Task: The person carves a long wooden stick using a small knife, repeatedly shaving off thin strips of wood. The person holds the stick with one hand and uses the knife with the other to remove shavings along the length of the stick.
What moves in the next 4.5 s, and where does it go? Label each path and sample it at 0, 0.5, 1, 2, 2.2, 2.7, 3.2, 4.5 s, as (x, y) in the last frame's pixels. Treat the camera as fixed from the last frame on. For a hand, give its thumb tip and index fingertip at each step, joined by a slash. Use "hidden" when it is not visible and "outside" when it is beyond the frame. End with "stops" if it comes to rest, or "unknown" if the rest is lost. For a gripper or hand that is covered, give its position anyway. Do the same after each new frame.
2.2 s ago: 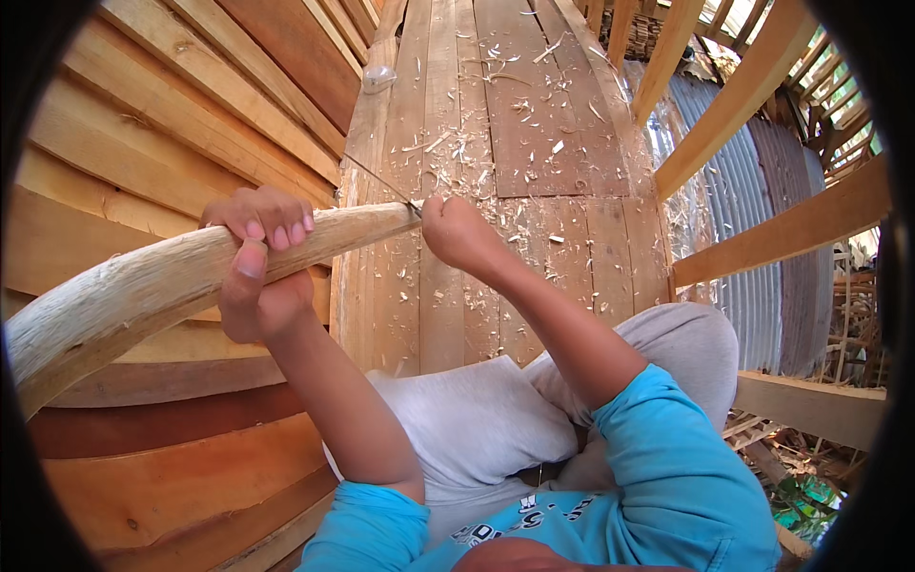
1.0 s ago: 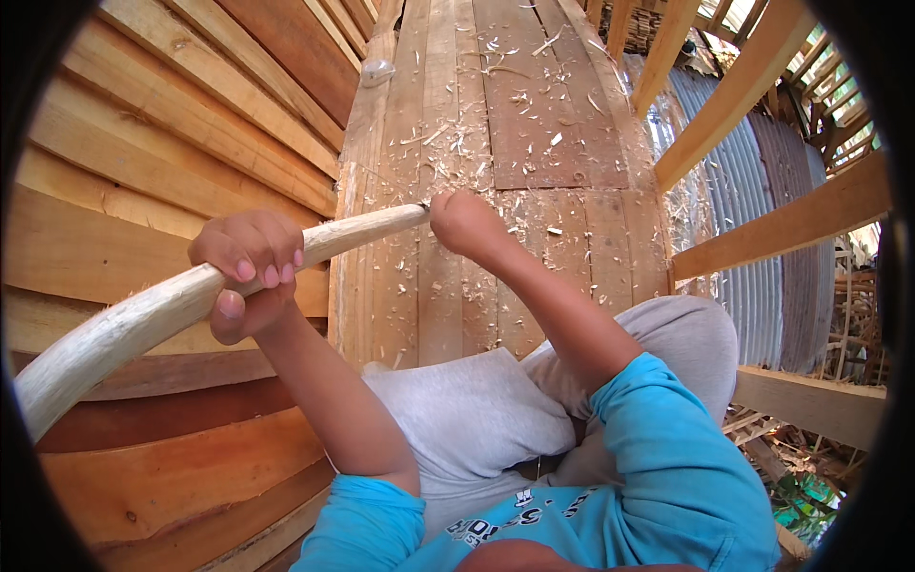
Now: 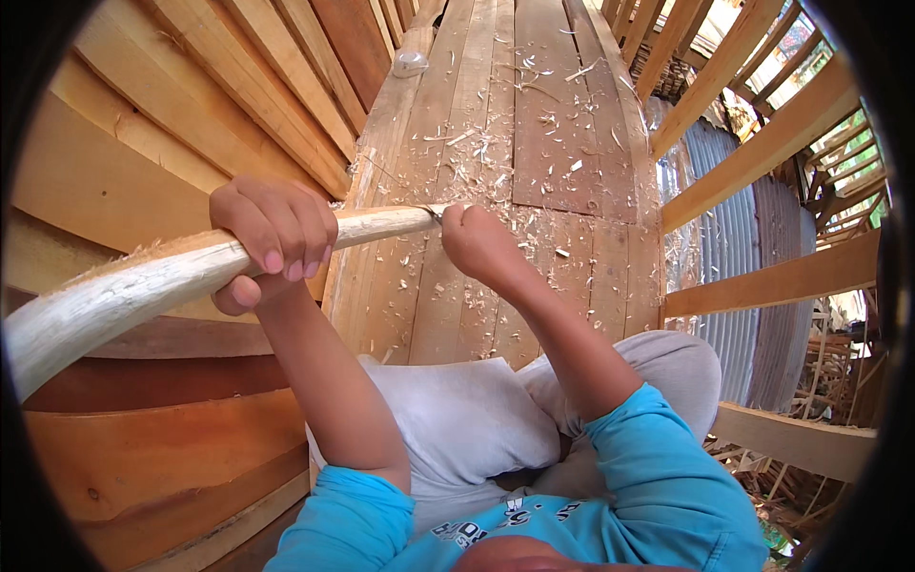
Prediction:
long wooden stick: (207, 260) (208, 244) (203, 228) (210, 238) (214, 230) (224, 199) (201, 194) (194, 199)
small knife: (432, 213) (488, 206) (448, 199) (422, 174) (412, 182) (450, 221) (429, 218) (432, 209)
left hand: (246, 300)/(263, 266) (245, 267)/(261, 235) (240, 241)/(245, 205) (301, 214)/(259, 196) (301, 191)/(252, 188) (278, 139)/(241, 155) (240, 139)/(231, 177) (223, 152)/(232, 166)
right hand: (454, 211)/(461, 235) (496, 213)/(504, 221) (472, 207)/(474, 228) (439, 200)/(448, 229) (436, 200)/(444, 239) (462, 231)/(467, 246) (452, 222)/(450, 251) (457, 217)/(456, 245)

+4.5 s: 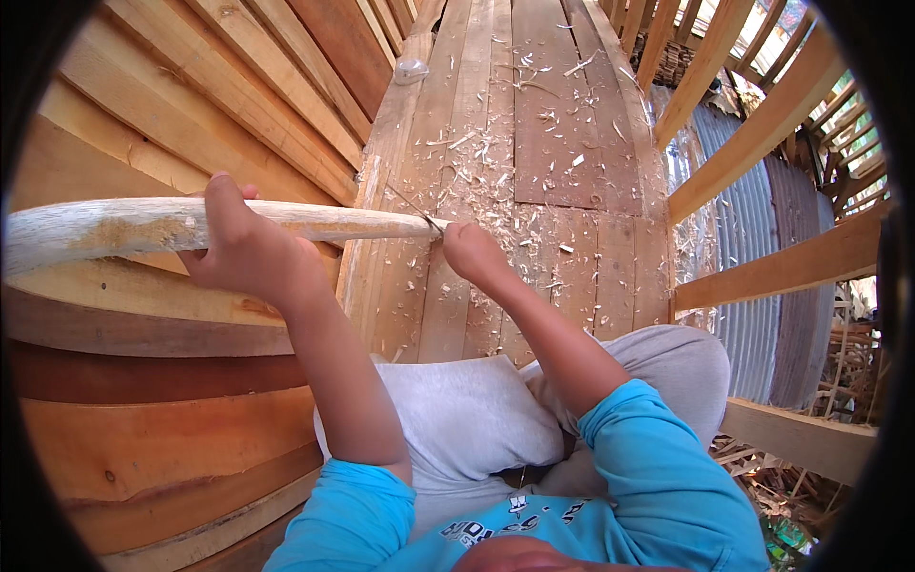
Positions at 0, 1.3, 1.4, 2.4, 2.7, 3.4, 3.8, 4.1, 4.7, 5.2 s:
long wooden stick: (197, 225) (198, 231) (201, 230) (201, 235) (204, 235) (203, 225) (218, 202) (218, 216) (234, 203) (226, 208)
small knife: (426, 216) (402, 217) (430, 217) (394, 222) (395, 222) (435, 218) (418, 214) (391, 213) (402, 215) (412, 216)
left hand: (218, 183)/(227, 195) (230, 182)/(216, 200) (229, 179)/(217, 197) (216, 179)/(197, 207) (219, 181)/(198, 203) (220, 170)/(198, 194) (236, 183)/(204, 177) (240, 169)/(234, 181) (263, 152)/(259, 170) (249, 163)/(241, 176)
right hand: (449, 222)/(452, 249) (435, 230)/(440, 248) (449, 228)/(452, 249) (431, 226)/(437, 254) (435, 222)/(444, 253) (458, 222)/(461, 248) (431, 227)/(441, 256) (410, 228)/(423, 257) (414, 218)/(429, 247) (421, 221)/(434, 251)

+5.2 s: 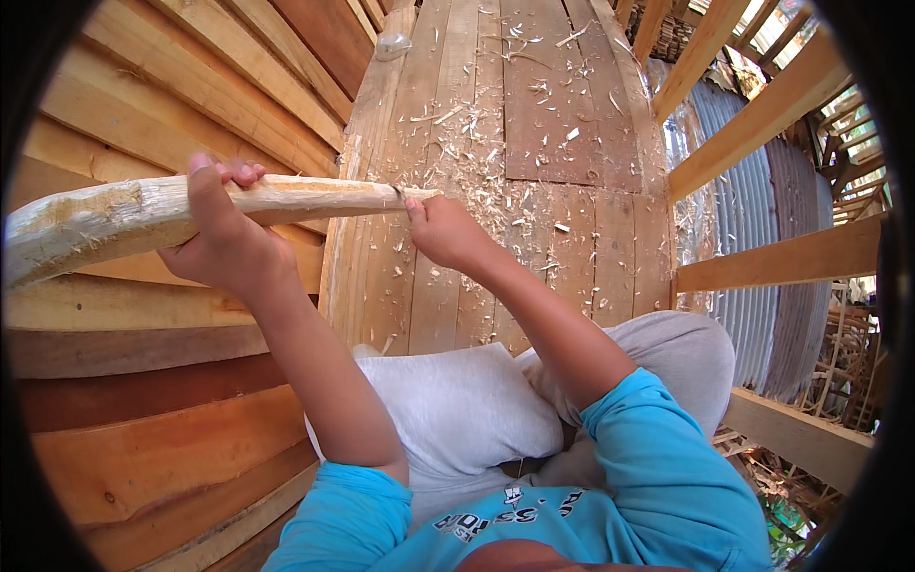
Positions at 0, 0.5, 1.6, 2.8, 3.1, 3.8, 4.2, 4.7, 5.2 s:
long wooden stick: (183, 206) (197, 191) (191, 198) (185, 210) (182, 210) (187, 207) (192, 194) (175, 210) (182, 207)
small knife: (399, 193) (429, 191) (425, 186) (387, 181) (378, 181) (398, 191) (395, 177) (391, 190) (384, 189)
left hand: (203, 153)/(197, 168) (228, 136)/(226, 165) (218, 149)/(212, 169) (208, 165)/(199, 184) (201, 155)/(202, 176) (209, 151)/(207, 175) (218, 146)/(192, 152) (196, 166)/(197, 182) (210, 160)/(211, 178)
right hand: (409, 198)/(425, 230) (435, 196)/(445, 225) (435, 197)/(449, 224) (413, 203)/(430, 232) (403, 198)/(419, 230) stops

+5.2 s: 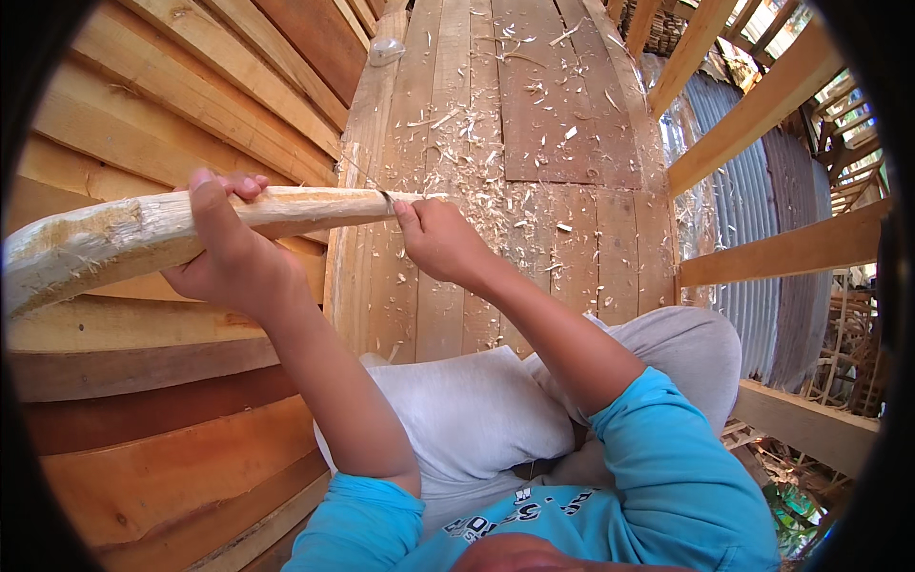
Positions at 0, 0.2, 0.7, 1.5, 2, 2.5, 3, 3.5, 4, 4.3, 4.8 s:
long wooden stick: (183, 223) (184, 223) (174, 230) (177, 226) (171, 233) (176, 239) (168, 248) (162, 255) (170, 250) (181, 241) (190, 209)
small knife: (386, 197) (403, 197) (409, 201) (437, 194) (463, 177) (446, 177) (448, 185) (476, 180) (615, 97) (458, 170) (436, 211)
left hand: (211, 173)/(212, 193) (207, 166)/(208, 186) (193, 177)/(196, 192) (201, 177)/(197, 180) (194, 185)/(192, 186) (200, 186)/(196, 194) (191, 191)/(186, 212) (186, 207)/(185, 219) (192, 202)/(190, 210) (203, 186)/(201, 205) (217, 144)/(204, 161)
right hand: (408, 208)/(427, 239) (414, 207)/(432, 237) (415, 210)/(435, 236) (456, 217)/(473, 223) (476, 191)/(481, 207) (454, 188)/(472, 225) (457, 189)/(478, 215) (467, 163)/(493, 199) (607, 106)/(590, 123) (471, 187)/(475, 201) (445, 215)/(452, 244)

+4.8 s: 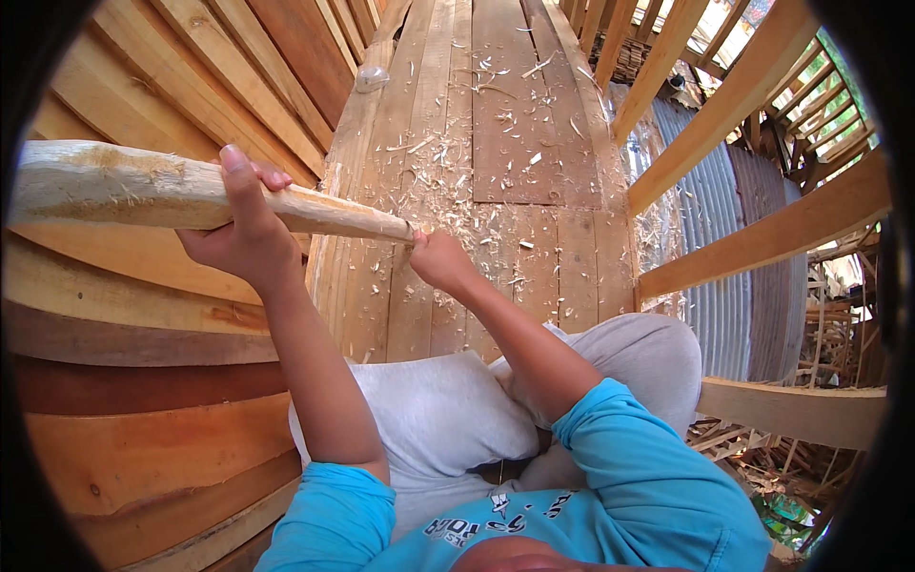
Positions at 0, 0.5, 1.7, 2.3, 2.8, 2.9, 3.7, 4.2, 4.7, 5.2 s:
long wooden stick: (207, 193) (195, 202) (198, 190) (199, 167) (278, 73) (291, 61) (335, 146) (266, 89) (243, 104) (219, 120)
small knife: (409, 227) (422, 226) (395, 218) (400, 211) (400, 190) (417, 200) (402, 201) (415, 211) (428, 221) (419, 225)
left hand: (237, 143)/(222, 156) (219, 157)/(207, 166) (253, 144)/(234, 154) (256, 131)/(239, 140) (331, 63)/(317, 60) (345, 51)/(329, 49) (316, 51)/(308, 53) (310, 65)/(296, 66) (302, 80)/(285, 83) (283, 104)/(255, 95)
right hand: (417, 231)/(423, 259) (418, 234)/(430, 253) (403, 228)/(413, 246) (406, 222)/(417, 241) (407, 208)/(412, 224) (422, 215)/(426, 229) (407, 210)/(414, 229) (418, 216)/(423, 235) (424, 225)/(434, 240) (423, 238)/(431, 240)

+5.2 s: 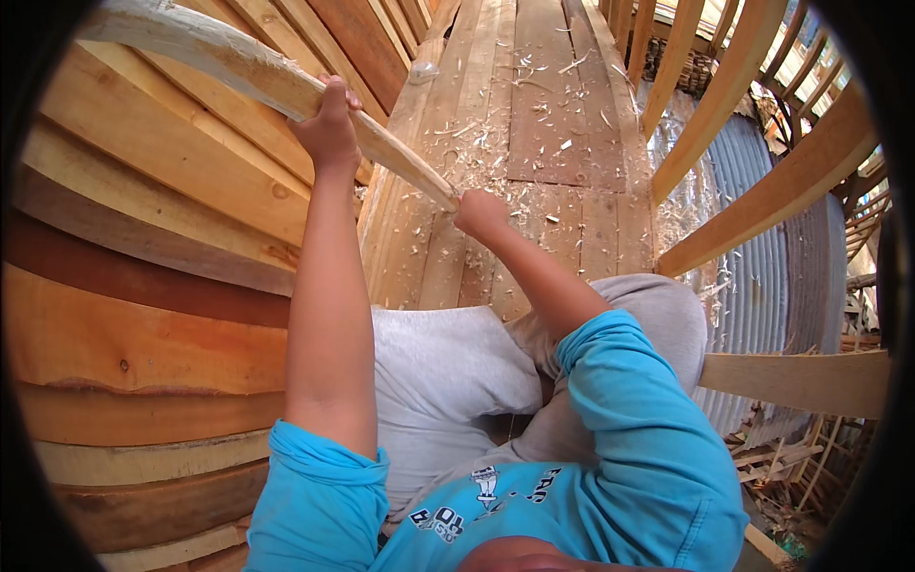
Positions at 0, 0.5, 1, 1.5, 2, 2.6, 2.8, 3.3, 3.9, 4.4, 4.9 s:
long wooden stick: (293, 90) (272, 115) (274, 126) (283, 132) (279, 168) (275, 172) stops
small knife: (457, 197) (480, 166) (487, 176) (465, 184) (448, 183) (447, 182) (444, 181) (452, 187) (463, 200) (437, 186) (546, 128)
left hand: (343, 81)/(321, 74) (324, 97)/(310, 102) (321, 104)/(307, 110) (329, 111)/(321, 119) (309, 142)/(305, 150) (302, 143)/(298, 153) (295, 146)/(293, 156) stops
right hand: (460, 208)/(468, 211) (481, 189)/(487, 193) (487, 195)/(492, 198) (480, 199)/(483, 210) (454, 191)/(481, 213) (447, 192)/(474, 214) (452, 189)/(473, 211) (461, 191)/(475, 210) (461, 194)/(475, 210) (451, 189)/(476, 207) (540, 142)/(544, 157)

